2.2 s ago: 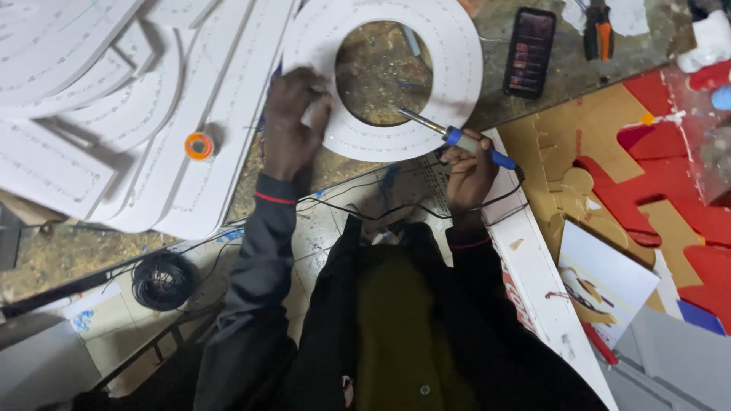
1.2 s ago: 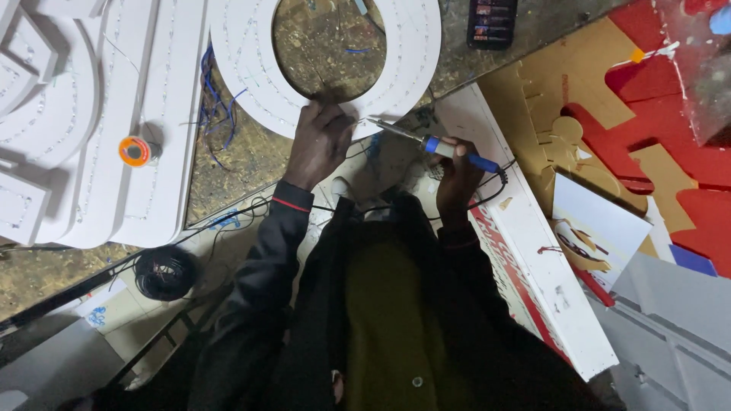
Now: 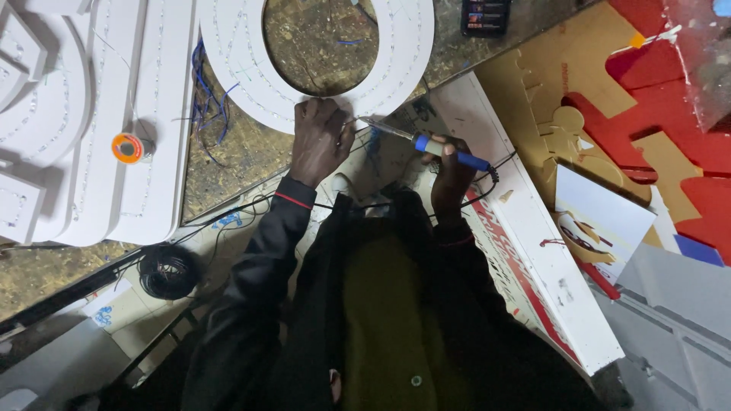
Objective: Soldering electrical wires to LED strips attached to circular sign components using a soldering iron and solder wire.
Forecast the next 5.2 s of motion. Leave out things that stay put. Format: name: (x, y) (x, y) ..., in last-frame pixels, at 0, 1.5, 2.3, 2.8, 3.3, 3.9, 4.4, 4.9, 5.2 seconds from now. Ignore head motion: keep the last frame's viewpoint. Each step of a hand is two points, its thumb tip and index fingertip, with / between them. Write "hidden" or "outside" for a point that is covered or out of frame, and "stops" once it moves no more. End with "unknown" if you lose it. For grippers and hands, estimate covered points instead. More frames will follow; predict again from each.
right hand: (450, 145)/(437, 138) (455, 142)/(441, 136) (459, 134)/(444, 127) (460, 132)/(444, 127) (456, 136)/(445, 131) (446, 140)/(438, 133) (443, 140)/(449, 133) (451, 138)/(450, 129) (443, 136)/(454, 131)

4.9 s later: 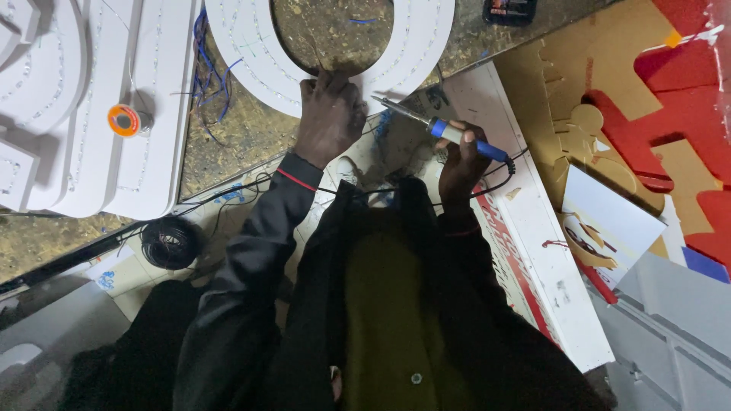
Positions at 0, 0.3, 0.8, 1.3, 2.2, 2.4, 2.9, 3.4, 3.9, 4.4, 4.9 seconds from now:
thin dark brown wire: (316, 53) (318, 54) (317, 52) (318, 54) (321, 55) (329, 57) (352, 63) stops
thin blue wire: hidden hidden hidden hidden hidden hidden (207, 42) (226, 71) (292, 98) stops
left hand: (360, 106)/(348, 111) (362, 105)/(352, 105) (363, 105)/(352, 109) (363, 104)/(354, 101) (365, 107)/(360, 98) (367, 113)/(360, 95) (232, 69)/(232, 68) (289, 85)/(310, 82) (348, 109)/(354, 105) stops
right hand: (462, 137)/(461, 127) (454, 134)/(465, 130) (456, 128)/(460, 123) (465, 134)/(456, 125) (485, 138)/(466, 120) (485, 139)/(467, 122) (477, 139)/(462, 122) (485, 141)/(466, 127) (472, 145)/(456, 132) (457, 144)/(444, 135) (457, 147)/(444, 135)

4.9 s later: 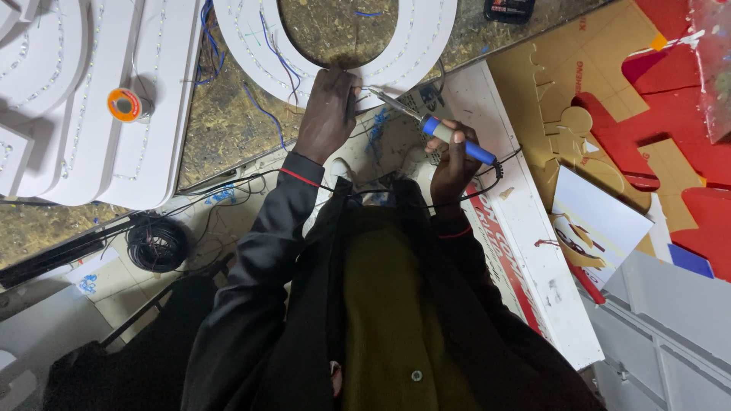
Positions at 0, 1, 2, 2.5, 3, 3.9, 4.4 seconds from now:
blue-handled soldering iron: (435, 128) (437, 128) (434, 127) (434, 126) (454, 117) (450, 86) (459, 92)
right hand: (458, 135)/(445, 124) (459, 132)/(446, 124) (456, 132)/(444, 122) (456, 132)/(443, 122) (487, 123)/(465, 111) (472, 94)/(465, 87) (487, 102)/(473, 93)

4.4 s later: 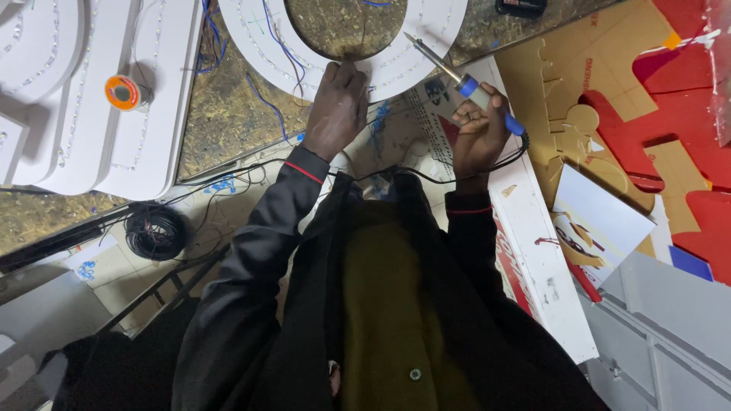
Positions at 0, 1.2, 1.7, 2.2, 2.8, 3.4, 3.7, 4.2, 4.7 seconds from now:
blue-handled soldering iron: (469, 88) (452, 85) (380, 73) (359, 51) (362, 77) (426, 30) outside outside outside
white ring-shaped LED letter: (417, 50) (417, 50) (420, 37) (419, 36) (408, 78) (354, 98) (398, 10) outside outside
thin blue wire: (299, 79) (346, 87) outside stops
left hand: (364, 92)/(364, 87) (329, 94)/(333, 74) (297, 99)/(299, 79) (246, 91)/(248, 78) (244, 63)/(259, 70) (154, 111)/(172, 112) (207, 31)/(221, 30) outside outside
right hand: (497, 99)/(483, 89) (456, 112)/(461, 82) (374, 108)/(361, 95) (351, 115)/(344, 81) (348, 158)/(348, 111) (348, 111)/(388, 71) (366, 63)/(398, 17) outside outside

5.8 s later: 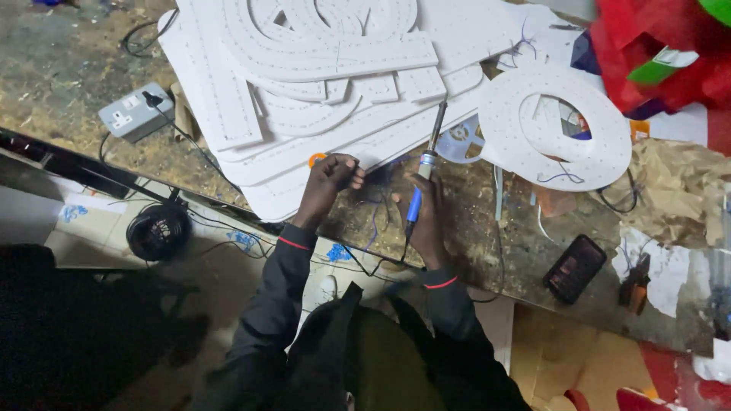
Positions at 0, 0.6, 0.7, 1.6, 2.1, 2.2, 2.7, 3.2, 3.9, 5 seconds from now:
blue-handled soldering iron: (427, 163) (365, 104) (365, 101) (498, 136) (552, 207) (550, 212) (610, 254) (617, 295) (528, 280) (523, 289)
white g-shaped LED letter: (337, 55) (350, 55) (350, 56) (443, 109) (485, 185) (487, 195) (520, 224) (522, 260) (471, 273) (503, 239)
left hand: (353, 160)/(357, 161) (333, 86)/(323, 46) (322, 91)/(311, 43) (413, 155)/(394, 114) (463, 221)/(441, 186) (455, 236)/(441, 201) (475, 300)/(484, 235) (521, 351)/(509, 306) (477, 338)/(462, 313) (509, 297)/(532, 282)
right hand: (396, 195)/(407, 177) (332, 137)/(340, 116) (336, 133)/(343, 112) (438, 125)/(477, 136) (502, 187)/(527, 193) (507, 204)/(525, 204) (548, 247)/(577, 255) (564, 294)/(596, 299) (502, 294)/(507, 287) (491, 296)/(509, 291)

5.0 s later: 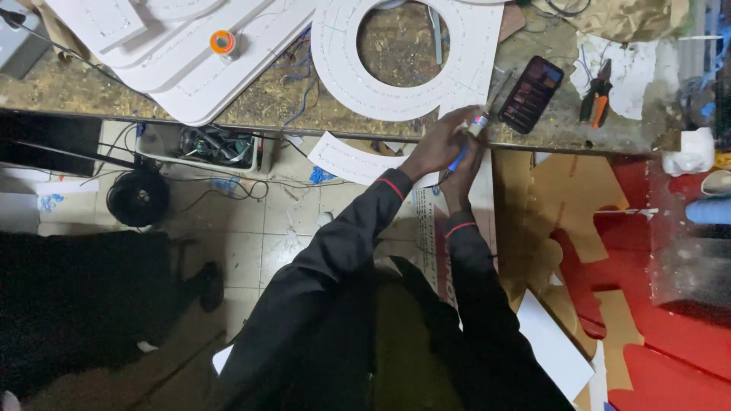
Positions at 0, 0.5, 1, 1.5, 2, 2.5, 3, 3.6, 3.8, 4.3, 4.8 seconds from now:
blue-handled soldering iron: (477, 124) (443, 152) (390, 113) (448, 156) (463, 157) (439, 148) (433, 144) (430, 149) (416, 150) (414, 153) (439, 143)
white g-shaped LED letter: (459, 88) (442, 90) (425, 78) (439, 91) (451, 89) (444, 91) (437, 95) (444, 93) stops
orange solder wire spool: (223, 42) (223, 42) (231, 47) (313, 87) (340, 127) (312, 110) (297, 100) (294, 86) stops
left hand: (464, 135)/(483, 111) (331, 112)/(335, 109) (234, 59)/(224, 31) (319, 96)/(313, 70) (342, 132)/(352, 116) (314, 116)/(321, 99) (302, 107)/(300, 86) (301, 111)/(312, 85) (371, 150)/(382, 138) (382, 149)/(386, 150) (380, 141)/(376, 144)
right hand: (449, 142)/(464, 130) (414, 165)/(422, 162) (361, 134)/(370, 126) (407, 158)/(420, 159) (431, 164)/(437, 165) (421, 161)/(418, 169) (422, 157)/(416, 160) (416, 165)/(411, 166) (406, 166)/(399, 165) (404, 169)/(399, 168) (419, 160)/(422, 159)

